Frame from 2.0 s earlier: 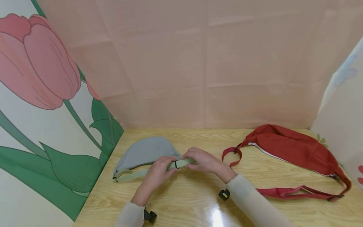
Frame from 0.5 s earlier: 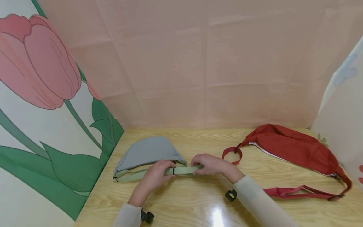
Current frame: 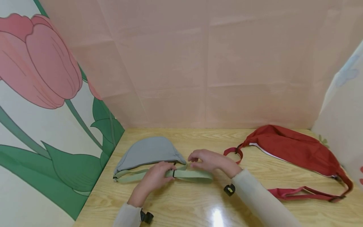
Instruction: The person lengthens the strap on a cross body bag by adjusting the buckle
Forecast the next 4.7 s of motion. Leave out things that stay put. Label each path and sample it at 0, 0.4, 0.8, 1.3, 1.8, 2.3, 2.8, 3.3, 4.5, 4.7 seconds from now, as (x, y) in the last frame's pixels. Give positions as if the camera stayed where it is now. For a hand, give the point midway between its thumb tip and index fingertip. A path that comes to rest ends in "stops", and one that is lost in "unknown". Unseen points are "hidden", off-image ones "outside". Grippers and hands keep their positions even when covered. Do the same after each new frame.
gray crossbody bag with green strap: (149, 153) (149, 153) (149, 153) (149, 152) (154, 149) (159, 145) stops
right hand: (196, 164) (189, 157) (184, 161) (184, 161) (187, 157) (194, 151) (194, 156) (194, 164) (202, 159) (203, 158)

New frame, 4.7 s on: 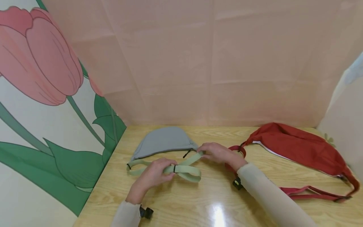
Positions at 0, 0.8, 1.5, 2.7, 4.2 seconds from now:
right hand: (206, 156) (200, 159) (208, 156) (197, 157) (201, 158)

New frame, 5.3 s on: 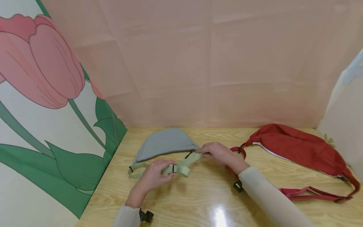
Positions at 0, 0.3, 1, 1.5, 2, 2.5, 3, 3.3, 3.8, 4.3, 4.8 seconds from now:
left hand: (182, 170) (181, 169) (183, 168) (183, 167) (178, 161) (173, 157) (169, 157) (168, 158) (167, 158) (167, 159) (177, 165)
right hand: (206, 155) (211, 152) (204, 157) (194, 166) (194, 168) (196, 161) (206, 152) (210, 149) (216, 145) (216, 144) (214, 146)

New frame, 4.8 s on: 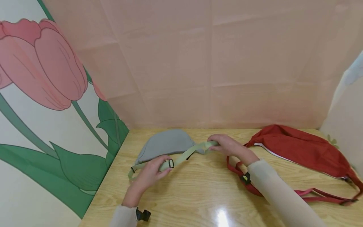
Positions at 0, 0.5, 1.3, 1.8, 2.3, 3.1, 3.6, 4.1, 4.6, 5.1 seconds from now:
gray crossbody bag with green strap: (168, 144) (168, 145) (168, 145) (169, 145) (168, 145) (169, 144) (163, 144) (147, 143) (140, 142) (138, 143)
left hand: (178, 165) (186, 172) (189, 181) (188, 188) (178, 171) (171, 151) (165, 152) (151, 153) (146, 153) (144, 153)
right hand: (215, 147) (216, 155) (219, 167) (217, 167) (209, 168) (185, 185) (193, 195) (203, 193) (210, 190) (212, 187)

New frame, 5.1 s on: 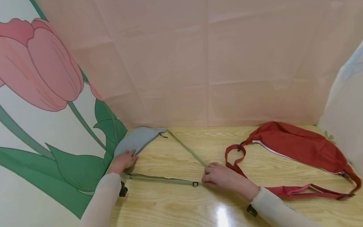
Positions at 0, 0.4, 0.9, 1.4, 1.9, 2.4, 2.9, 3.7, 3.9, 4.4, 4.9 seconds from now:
left hand: (142, 153) (143, 153) (148, 151) (163, 146) (183, 146) (209, 152) (232, 160) (258, 177) (264, 181) (279, 193) (284, 197)
right hand: (210, 185) (210, 186) (207, 185) (215, 177) (232, 171) (251, 173) (268, 178) (297, 188) (304, 189) (322, 194) (320, 195)

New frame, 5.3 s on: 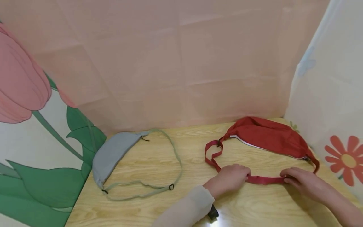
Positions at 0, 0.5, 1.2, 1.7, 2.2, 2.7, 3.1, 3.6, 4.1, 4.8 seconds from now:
red crossbody bag: (268, 138) (268, 142) (262, 143) (258, 144) (255, 144) stops
left hand: (256, 179) (242, 168) (218, 161) (209, 156) (227, 154) (248, 162) stops
right hand: (289, 179) (291, 181) (281, 173) (271, 168) (262, 162) (260, 161) (259, 161) (258, 164) stops

